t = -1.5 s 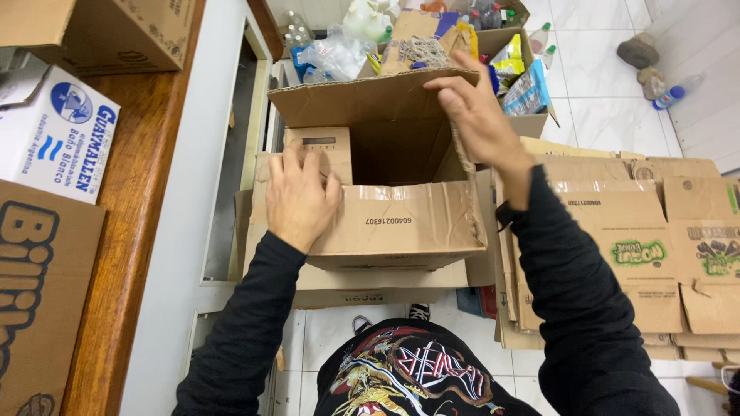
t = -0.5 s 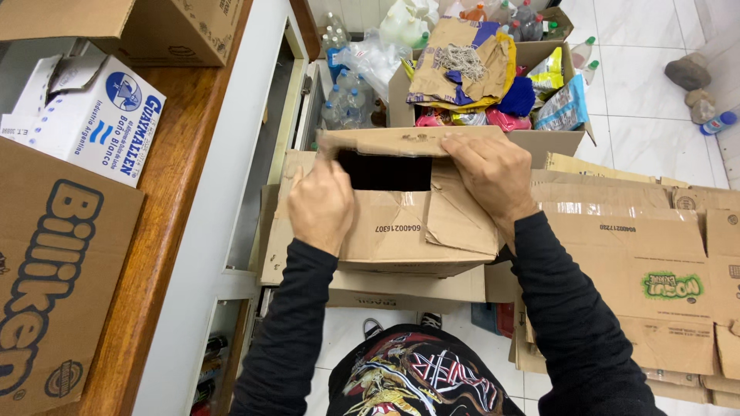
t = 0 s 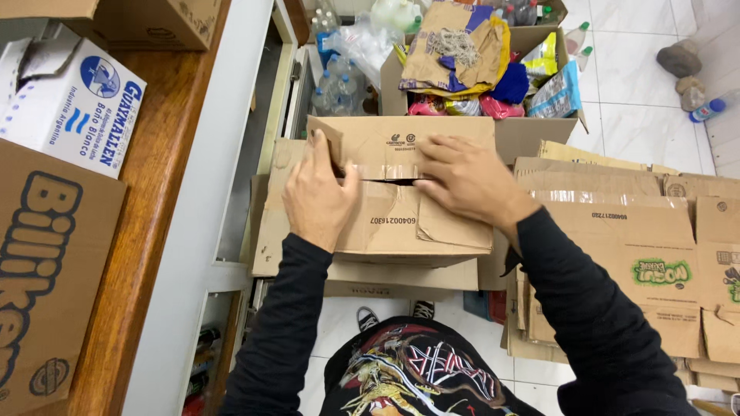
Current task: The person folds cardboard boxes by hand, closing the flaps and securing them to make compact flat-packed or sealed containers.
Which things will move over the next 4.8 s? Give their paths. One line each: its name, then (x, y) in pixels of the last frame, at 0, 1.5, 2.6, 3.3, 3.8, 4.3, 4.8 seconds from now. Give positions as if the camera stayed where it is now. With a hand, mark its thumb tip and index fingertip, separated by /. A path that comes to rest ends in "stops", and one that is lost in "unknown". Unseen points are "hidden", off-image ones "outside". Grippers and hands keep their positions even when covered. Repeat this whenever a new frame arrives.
brown Topline 7 cardboard box: (401, 188) (402, 123) (404, 179) (414, 171) (415, 172) (408, 168) (406, 196)
left hand: (348, 163)/(319, 131) (239, 179)/(271, 137) (357, 214)/(325, 140) (365, 245)/(356, 170) (366, 236)/(364, 173) (367, 186)/(365, 164) (382, 167)/(349, 152)
right hand: (413, 184)/(420, 170) (574, 160)/(538, 143) (465, 138)/(456, 117) (482, 120)/(463, 99) (485, 120)/(465, 103) (495, 89)/(468, 101) (441, 142)/(456, 143)

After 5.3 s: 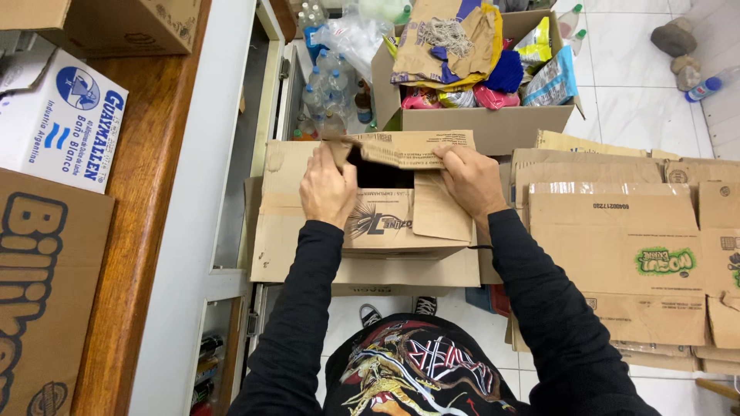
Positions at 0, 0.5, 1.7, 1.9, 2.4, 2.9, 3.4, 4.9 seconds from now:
brown Topline 7 cardboard box: (399, 193) (397, 194) (392, 193) (387, 195) (353, 227) (282, 326) outside outside
left hand: (344, 165)/(326, 143) (337, 157)/(321, 140) (324, 182)/(300, 177) (321, 193)/(304, 177) (286, 258)/(269, 234) outside/(228, 403) outside outside
right hand: (440, 163)/(443, 162) (404, 193)/(402, 152) (468, 152)/(480, 137) (458, 149)/(451, 132) (426, 211)/(434, 174) (363, 259)/(328, 223) outside outside

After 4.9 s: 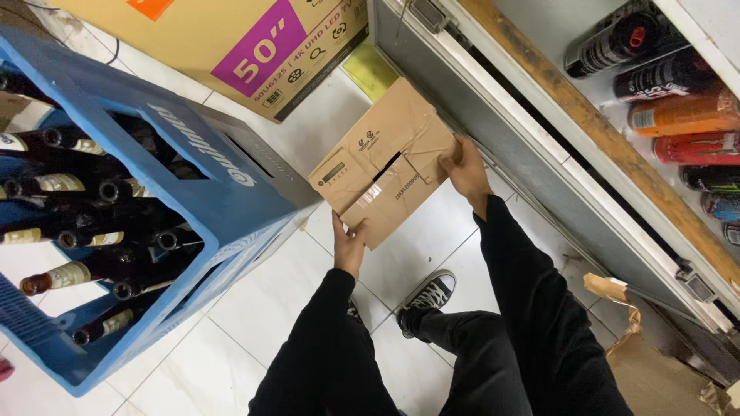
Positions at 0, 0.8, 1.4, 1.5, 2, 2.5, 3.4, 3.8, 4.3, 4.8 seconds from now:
brown Topline 7 cardboard box: (387, 164) (376, 173) (428, 265) (428, 265) hidden hidden hidden hidden hidden hidden
left hand: (372, 215)/(333, 203) (386, 216)/(339, 184) outside outside outside outside outside unknown
right hand: (441, 156)/(454, 135) (398, 190)/(398, 141) outside outside outside outside outside unknown

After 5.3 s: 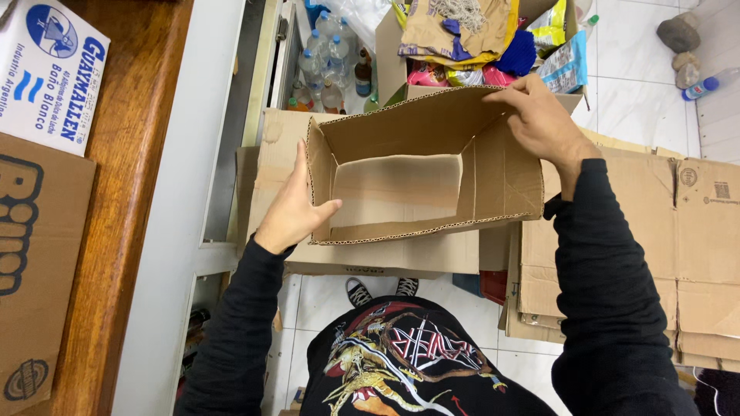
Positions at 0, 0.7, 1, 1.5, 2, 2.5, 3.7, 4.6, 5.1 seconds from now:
brown cardboard box with green Mogul logo: (419, 171) (425, 165) (424, 162) (418, 165) (414, 176) (410, 183) (414, 187) (416, 157) (411, 184)
left hand: (339, 202)/(296, 140) (382, 221)/(374, 194) (373, 214)/(368, 185) (372, 164)/(338, 139) (354, 151)/(339, 147) (319, 149)/(309, 137) (381, 175)/(353, 149) (298, 152)/(309, 143) (332, 197)/(313, 167)
right hand: (520, 115)/(486, 99) (504, 107)/(488, 97) (503, 110)/(481, 97) (485, 108)/(500, 73) (468, 140)/(477, 147) (470, 149)/(479, 157) (445, 166)/(442, 153) (528, 144)/(518, 127) (496, 180)/(508, 150)

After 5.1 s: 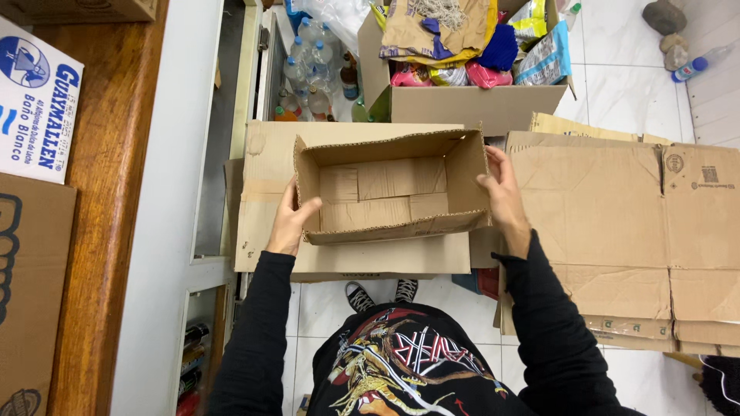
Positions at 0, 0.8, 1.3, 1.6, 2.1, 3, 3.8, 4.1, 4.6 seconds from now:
brown cardboard box with green Mogul logo: (391, 187) (392, 185) (394, 184) (396, 186) (398, 186) (391, 182) (389, 202) stops
left hand: (316, 204)/(296, 175) (329, 254)/(302, 181) (362, 238)/(350, 204) (360, 217)/(344, 215) (355, 206)/(335, 210) (356, 184)/(322, 150) (330, 175)/(309, 163) (307, 169)/(304, 169) (354, 185)/(333, 168)
right hand: (478, 177)/(488, 146) (463, 147)/(447, 126) (456, 143)/(447, 133) (467, 140)/(447, 132) (488, 163)/(458, 140) (459, 140)/(438, 123) (435, 177)/(440, 185) (435, 179)/(439, 186) (433, 192)/(434, 182)

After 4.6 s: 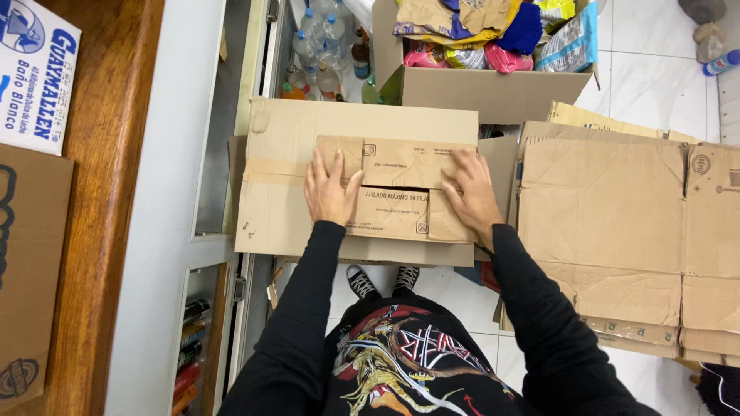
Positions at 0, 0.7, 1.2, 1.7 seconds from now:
brown cardboard box with green Mogul logo: (397, 191) (390, 185) (272, 244) outside
left hand: (360, 171)/(339, 152) (324, 199)/(297, 188) (225, 341)/(190, 333) outside
right hand: (442, 183)/(443, 172) (464, 146)/(469, 128) (315, 161)/(294, 142) outside/(177, 414)

